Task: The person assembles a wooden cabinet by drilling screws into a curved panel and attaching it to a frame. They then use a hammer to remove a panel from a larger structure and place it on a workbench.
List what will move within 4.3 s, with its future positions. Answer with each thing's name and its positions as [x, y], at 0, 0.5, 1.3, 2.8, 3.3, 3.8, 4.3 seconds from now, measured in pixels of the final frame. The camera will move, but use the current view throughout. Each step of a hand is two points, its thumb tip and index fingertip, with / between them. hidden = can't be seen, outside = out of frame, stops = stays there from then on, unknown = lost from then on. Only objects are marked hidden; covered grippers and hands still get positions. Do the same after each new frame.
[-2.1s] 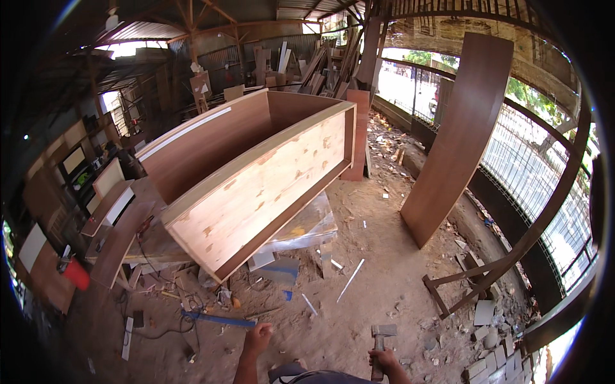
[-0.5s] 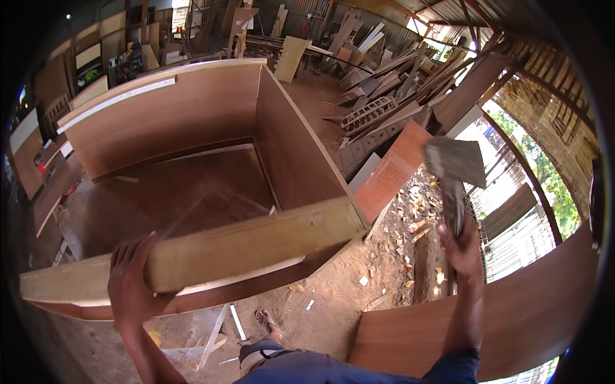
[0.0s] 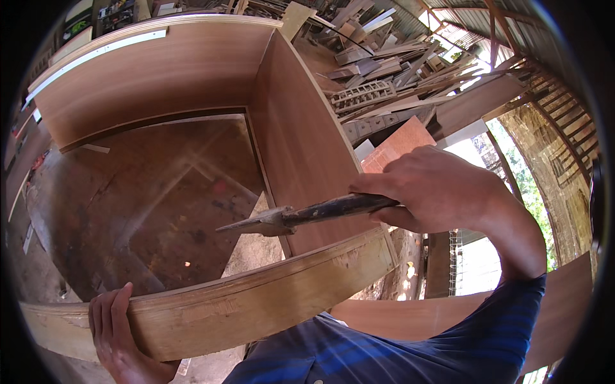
hatchet-style hammer with dark handle: [303, 217] [348, 226] [198, 204] [237, 225] [245, 213] [264, 205] [309, 135]
pale plywood panel with raised frame: [226, 315] [224, 302] [214, 319] [205, 322] [196, 310] [196, 302] [183, 296]
left hand: [169, 344]/[126, 292] [162, 340]/[126, 292] [170, 336]/[127, 286] [165, 330]/[124, 273] [153, 320]/[119, 263] [157, 319]/[132, 270] [143, 315]/[121, 265]
right hand: [388, 213]/[381, 194] [407, 206]/[388, 206] [305, 212]/[302, 207] [313, 208]/[313, 209] [315, 208]/[314, 209] [324, 203]/[321, 200] [352, 155]/[342, 144]

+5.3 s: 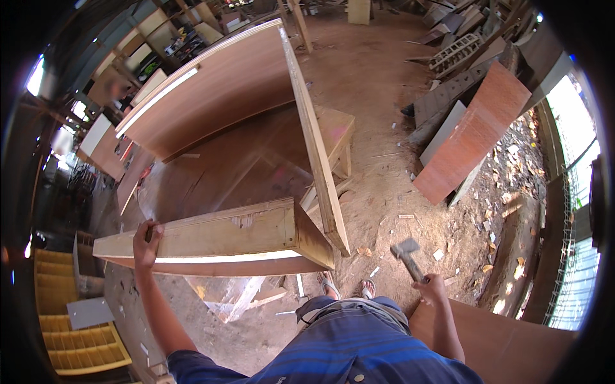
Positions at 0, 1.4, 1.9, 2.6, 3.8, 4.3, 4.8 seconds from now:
hatchet-style hammer with dark handle: [409, 259] [189, 312] [186, 301] [178, 315] hidden hidden hidden
pale plywood panel with raised frame: [216, 245] [165, 267] [155, 265] [142, 276] [125, 297] [93, 303] [88, 315]
left hand: [159, 229]/[157, 228] [167, 263]/[160, 228] [166, 265]/[154, 230] [157, 270]/[145, 243] [123, 338]/[109, 328] [106, 334]/[94, 328] [94, 327]/[85, 319]
right hand: [413, 285]/[420, 285] [266, 309]/[263, 297] [271, 289]/[268, 280] [324, 248]/[323, 246] [148, 244]/[153, 235] unknown

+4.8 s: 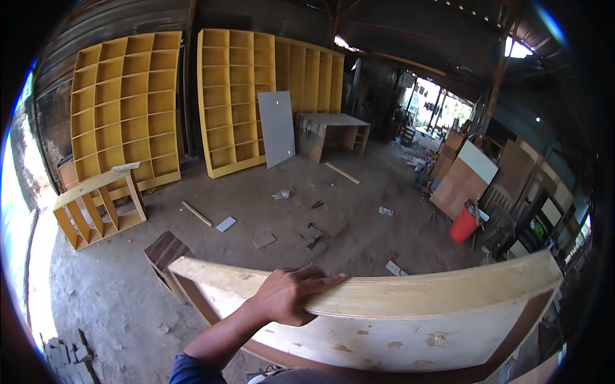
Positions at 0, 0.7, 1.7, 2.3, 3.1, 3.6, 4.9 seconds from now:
pale plywood panel with raised frame: [370, 322] [286, 197] [261, 132] [262, 101] [216, 125] [207, 135] [203, 124]
left hand: [314, 312]/[345, 277] [276, 170]/[297, 145] [241, 117]/[245, 106] [223, 102]/[224, 105] [184, 122]/[188, 123] [180, 134]/[182, 137] [175, 128]/[178, 130]

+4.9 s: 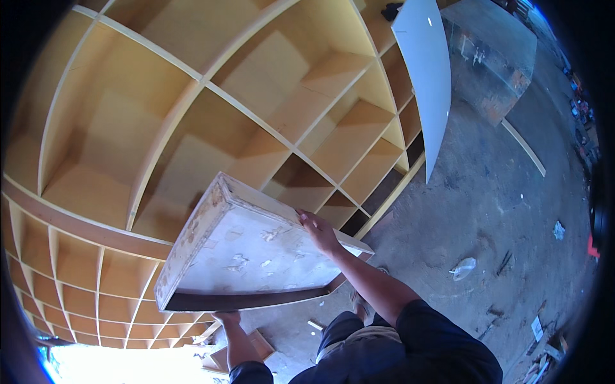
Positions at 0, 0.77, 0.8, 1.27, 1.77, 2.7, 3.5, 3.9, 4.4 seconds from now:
pale plywood panel with raised frame: [255, 254] [287, 229] [287, 229] hidden hidden hidden hidden hidden hidden
left hand: [209, 301]/[215, 291] [308, 287]/[312, 286] [317, 287]/[320, 286] [391, 236]/[390, 236] [441, 319]/[439, 313] outside outside outside outside
right hand: [302, 215]/[297, 214] [390, 296]/[393, 297] [396, 301]/[399, 302] [406, 357]/[402, 355] outside outside outside outside outside

